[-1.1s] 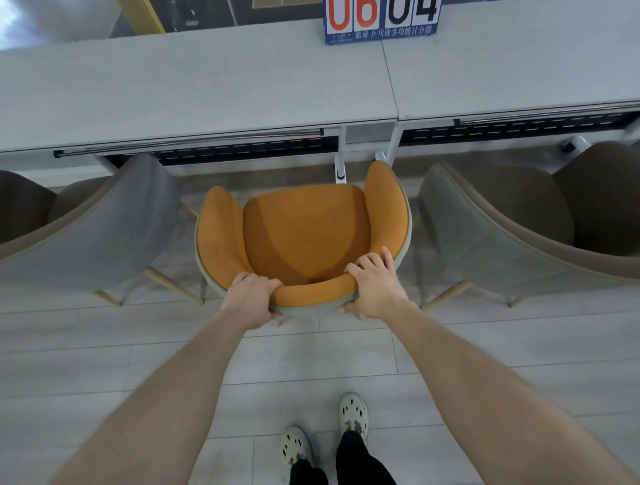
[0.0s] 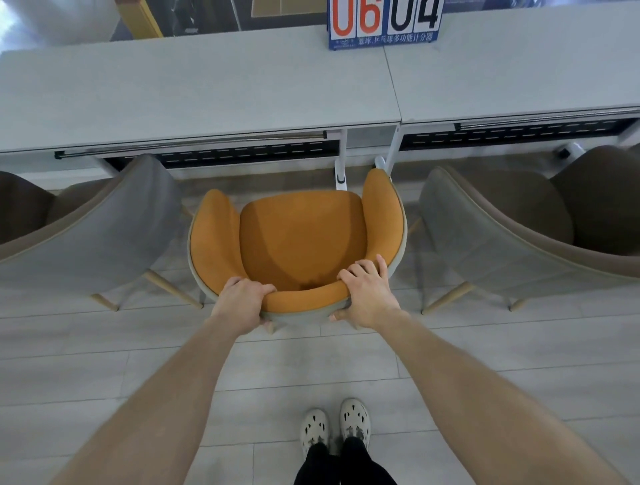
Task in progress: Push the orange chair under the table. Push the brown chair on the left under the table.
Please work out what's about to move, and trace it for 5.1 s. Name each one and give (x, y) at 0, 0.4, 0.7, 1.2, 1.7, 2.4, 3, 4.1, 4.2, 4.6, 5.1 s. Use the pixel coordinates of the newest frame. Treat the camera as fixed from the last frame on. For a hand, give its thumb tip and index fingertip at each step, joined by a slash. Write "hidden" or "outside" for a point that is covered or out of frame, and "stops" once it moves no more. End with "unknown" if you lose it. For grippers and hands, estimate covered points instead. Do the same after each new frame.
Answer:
orange armchair: (300, 246) (294, 242) (284, 245) (273, 256) (272, 256) (295, 248) (303, 247) (346, 250) stops
brown armchair: (80, 228) (80, 228) (80, 228) (80, 228) (80, 228) (80, 228) (80, 228) (80, 228) (80, 228) outside outside
left hand: (267, 322)/(275, 296) (321, 319)/(313, 283) (367, 306)/(355, 261) (387, 274)/(376, 227) (386, 271)/(379, 230) (292, 290)/(298, 279) (258, 326)/(258, 298) (49, 308)/(55, 283) (14, 308)/(21, 285) outside outside
right hand: (328, 318)/(338, 281) (377, 305)/(378, 277) (439, 298)/(443, 276) (496, 259)/(492, 227) (493, 266)/(491, 234) (374, 282)/(368, 242) (330, 323)/(327, 288) (139, 287)/(156, 268) (104, 289)/(122, 268) (21, 270)/(41, 237) (20, 284)/(39, 253)

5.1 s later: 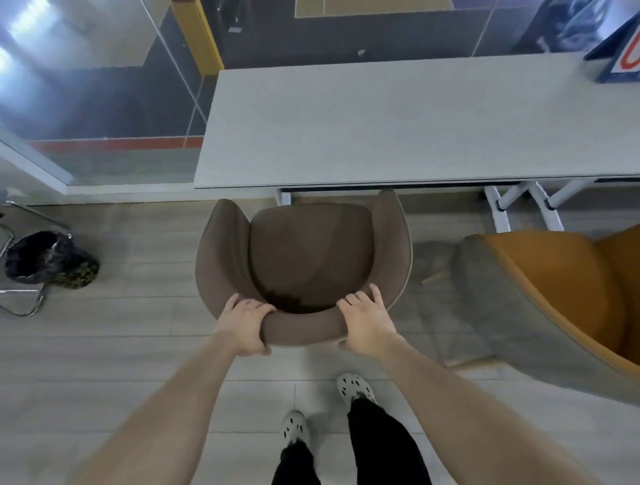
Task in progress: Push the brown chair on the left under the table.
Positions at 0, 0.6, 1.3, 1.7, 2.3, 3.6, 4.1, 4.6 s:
orange armchair: (560, 305) (560, 305) (560, 305) (560, 305) (560, 305) (588, 299) stops
brown armchair: (305, 265) (313, 275) (323, 299) (323, 306) (323, 308) (293, 314) (292, 318) (296, 319)
left hand: (272, 354)/(275, 311) (277, 369)/(281, 338) (289, 416)/(291, 378) (287, 427)/(290, 387) (291, 442)/(290, 389) (422, 383)/(408, 322) (416, 364)/(412, 309) (423, 364)/(417, 308)
right hand: (340, 344)/(342, 307) (338, 373)/(350, 336) (351, 421)/(365, 374) (350, 432)/(364, 384) (362, 433)/(367, 388) (548, 364)/(549, 328) (557, 353)/(537, 307) (545, 355)/(536, 309)

